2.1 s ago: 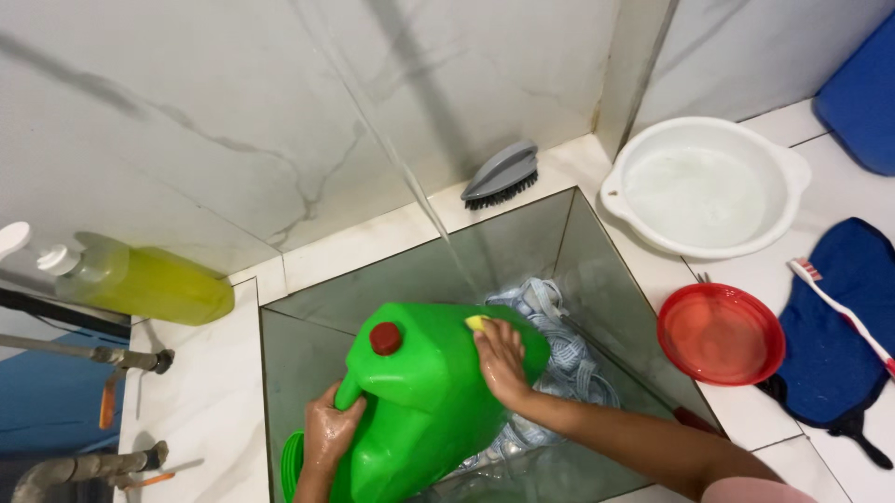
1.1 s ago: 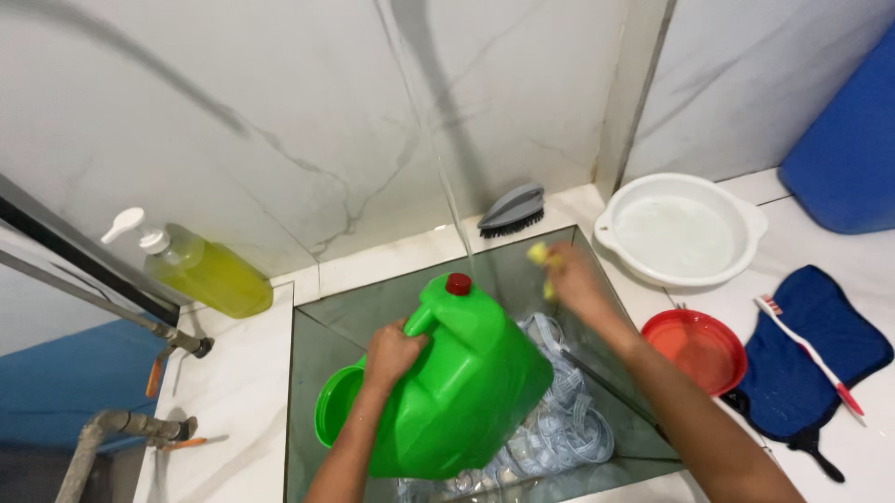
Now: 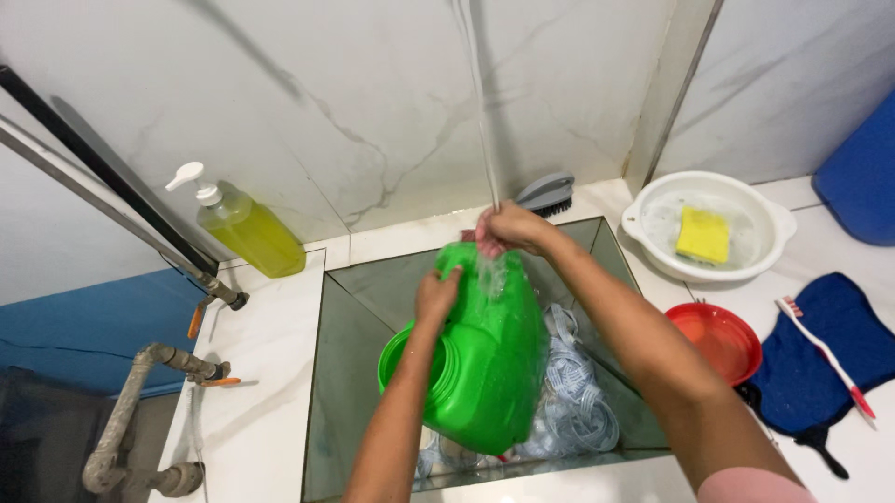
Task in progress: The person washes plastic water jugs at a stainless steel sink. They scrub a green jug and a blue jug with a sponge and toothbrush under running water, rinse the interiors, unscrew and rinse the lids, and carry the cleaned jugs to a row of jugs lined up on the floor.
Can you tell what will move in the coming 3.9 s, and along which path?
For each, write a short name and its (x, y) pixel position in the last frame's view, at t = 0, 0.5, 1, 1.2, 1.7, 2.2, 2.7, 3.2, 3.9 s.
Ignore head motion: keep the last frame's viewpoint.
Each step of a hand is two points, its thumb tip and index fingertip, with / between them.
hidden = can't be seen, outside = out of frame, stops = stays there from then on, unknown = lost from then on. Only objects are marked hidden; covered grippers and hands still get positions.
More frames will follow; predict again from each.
green plastic jug: (478, 352) (481, 353) (492, 357) (482, 358) (464, 366) (407, 229) (491, 284) (478, 264) (478, 272)
orange valve lever: (224, 381) (224, 381) (224, 381) (224, 381) (224, 381) (223, 380) (182, 369) (176, 374) (195, 386)
left hand: (463, 264)/(449, 273) (472, 259)/(461, 240) (457, 298)/(440, 315) (456, 303)/(452, 327) (258, 364)/(269, 364) (178, 390)/(183, 390) (141, 370)/(150, 367) (165, 382)/(130, 381) (226, 394)/(186, 379)
right hand: (485, 223)/(479, 240) (486, 221)/(479, 230) (479, 210)/(472, 220) (471, 263)/(461, 238) (454, 303)/(451, 258) (509, 204)/(506, 194) (489, 328)/(483, 323) (491, 324)/(489, 316) (483, 333)/(484, 322)

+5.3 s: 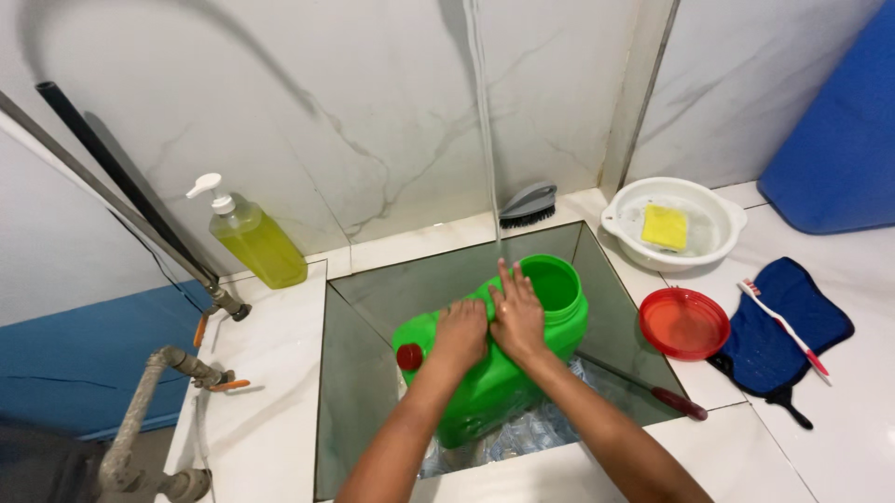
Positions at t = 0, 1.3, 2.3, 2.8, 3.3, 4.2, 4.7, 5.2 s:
green plastic jug: (492, 356) (465, 373) (508, 356) (471, 346) (85, 452) outside outside outside
large red jug lid: (684, 323) (499, 262) (586, 284) (519, 314) hidden outside outside outside
left hand: (479, 330)/(477, 306) (439, 362)/(432, 347) (511, 332)/(508, 327) (435, 359)/(426, 347) outside outside outside outside
right hand: (501, 315)/(490, 282) (486, 259)/(479, 240) (539, 291)/(544, 259) (598, 260)/(587, 269) (297, 308)/(287, 304) outside outside outside

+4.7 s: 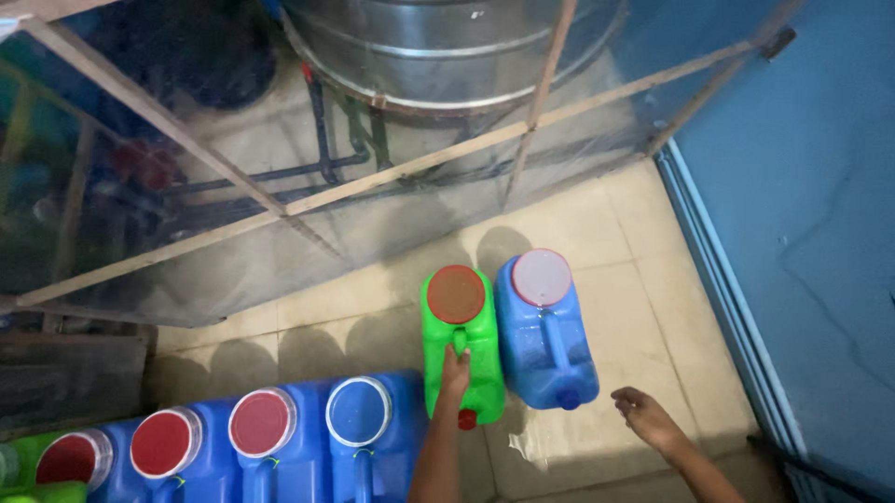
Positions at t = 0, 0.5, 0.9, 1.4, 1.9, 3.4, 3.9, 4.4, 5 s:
green plastic jug: (463, 349) (467, 329) (467, 329) (467, 329) hidden hidden hidden hidden hidden
blue plastic jug: (375, 444) (370, 452) outside hidden hidden hidden hidden hidden hidden
large clear plastic cap seal: (358, 411) (348, 409) outside hidden hidden hidden hidden hidden hidden
left hand: (474, 330)/(456, 318) (381, 444)/(354, 439) outside unknown
right hand: (611, 398)/(605, 394) (557, 401)/(554, 406) (578, 459)/(567, 453) unknown

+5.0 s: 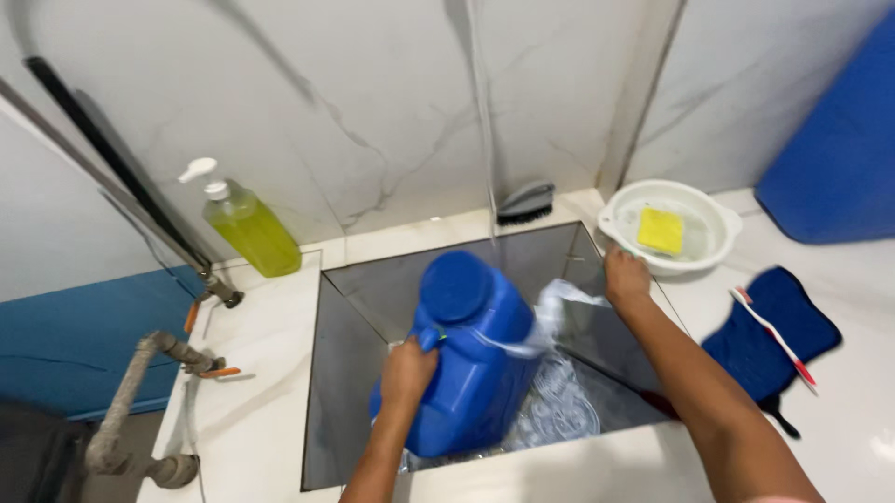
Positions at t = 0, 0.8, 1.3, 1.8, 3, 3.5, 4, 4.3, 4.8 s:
yellow sponge: (660, 231) (660, 231) (660, 231) (660, 231) (660, 231) (660, 231) (660, 231) (655, 217) (527, 248)
blue plastic jug: (461, 359) (469, 334) (466, 337) (475, 333) (465, 342) (461, 348) (478, 352) (503, 334) (506, 345)
scissors with mint handles: (607, 254) (517, 266) (537, 324) (540, 312) (611, 318) (602, 334) (700, 333) (677, 323) (677, 323)
small clear plastic cap seal: (479, 349) (502, 286) (499, 305) (522, 331) (588, 318) (594, 345) hidden hidden hidden
left hand: (436, 347)/(424, 345) (442, 258)/(436, 260) (444, 268)/(447, 271) (473, 275)/(474, 280) (447, 293)/(448, 295) (437, 338)/(434, 340) (458, 352)/(454, 333) (511, 324)/(486, 309) (532, 316)/(510, 313)
right hand: (600, 262)/(604, 248) (511, 266)/(525, 292) (536, 317)/(537, 355) (540, 322)/(537, 303) (602, 324)/(620, 321) (599, 332)/(602, 315) (677, 303)/(683, 314) (629, 230)/(642, 204) (535, 261)/(534, 254)

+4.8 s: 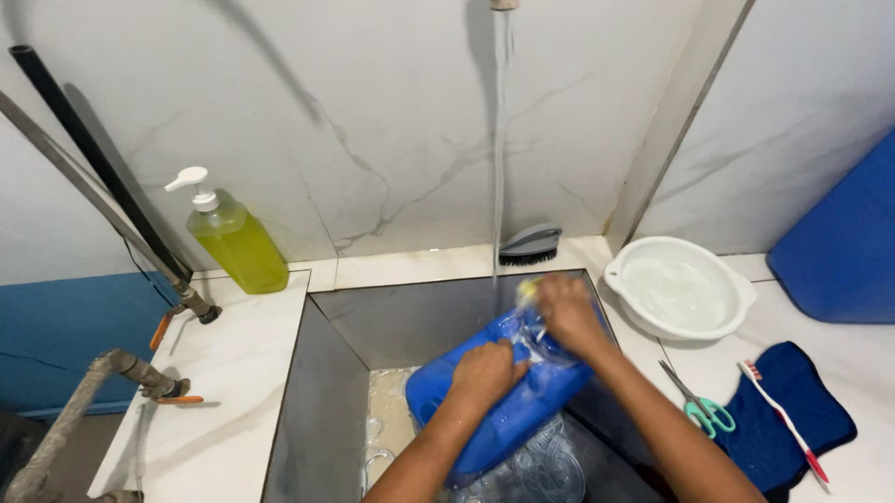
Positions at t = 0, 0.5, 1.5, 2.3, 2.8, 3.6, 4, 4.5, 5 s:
yellow sponge: (529, 292) (501, 304) (449, 325) (465, 422) (474, 411) (445, 289) (477, 345) (430, 298) (464, 305)
blue plastic jug: (496, 391) (491, 393) (443, 388) (417, 394) (412, 393) (434, 396) (468, 407) (425, 409) (432, 402)
left hand: (527, 363)/(503, 356) (511, 384)/(485, 377) (416, 347)/(399, 364) (358, 353)/(343, 372) (351, 366)/(342, 388) (382, 363)/(375, 377) (439, 372)/(424, 365) (401, 351)/(385, 342) (420, 358)/(402, 355)
right hand: (534, 304)/(534, 295) (505, 328)/(507, 323) (446, 349)/(446, 328) (449, 430)/(441, 419) (457, 422)/(465, 389) (458, 314)/(457, 301) (492, 342)/(478, 344) (425, 326)/(435, 305) (460, 303)/(455, 306)

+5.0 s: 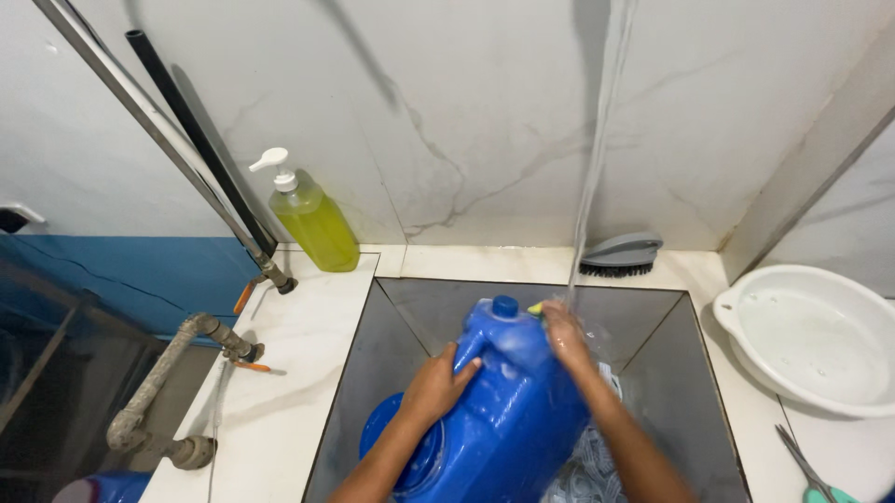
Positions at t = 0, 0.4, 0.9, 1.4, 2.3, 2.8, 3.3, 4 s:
yellow sponge: (537, 309) (553, 342) (570, 379) (575, 378) (586, 372) (613, 333) (818, 367) (818, 367)
blue plastic jug: (489, 408) (485, 402) (480, 415) (511, 406) (565, 415) (540, 419) (513, 415) (520, 407)
left hand: (482, 361)/(463, 352) (471, 357)/(453, 350) (448, 341)/(430, 348) (511, 337)/(489, 326) (584, 392)/(558, 365) (540, 414)/(508, 391) (491, 380)/(458, 376) (512, 364)/(490, 360)
right hand: (533, 304)/(527, 306) (560, 354)/(555, 353) (554, 358)/(552, 360) (499, 371)/(495, 356) (598, 366)/(596, 347) (618, 316)/(610, 308) (688, 283)/(681, 275) (573, 271)/(564, 282)

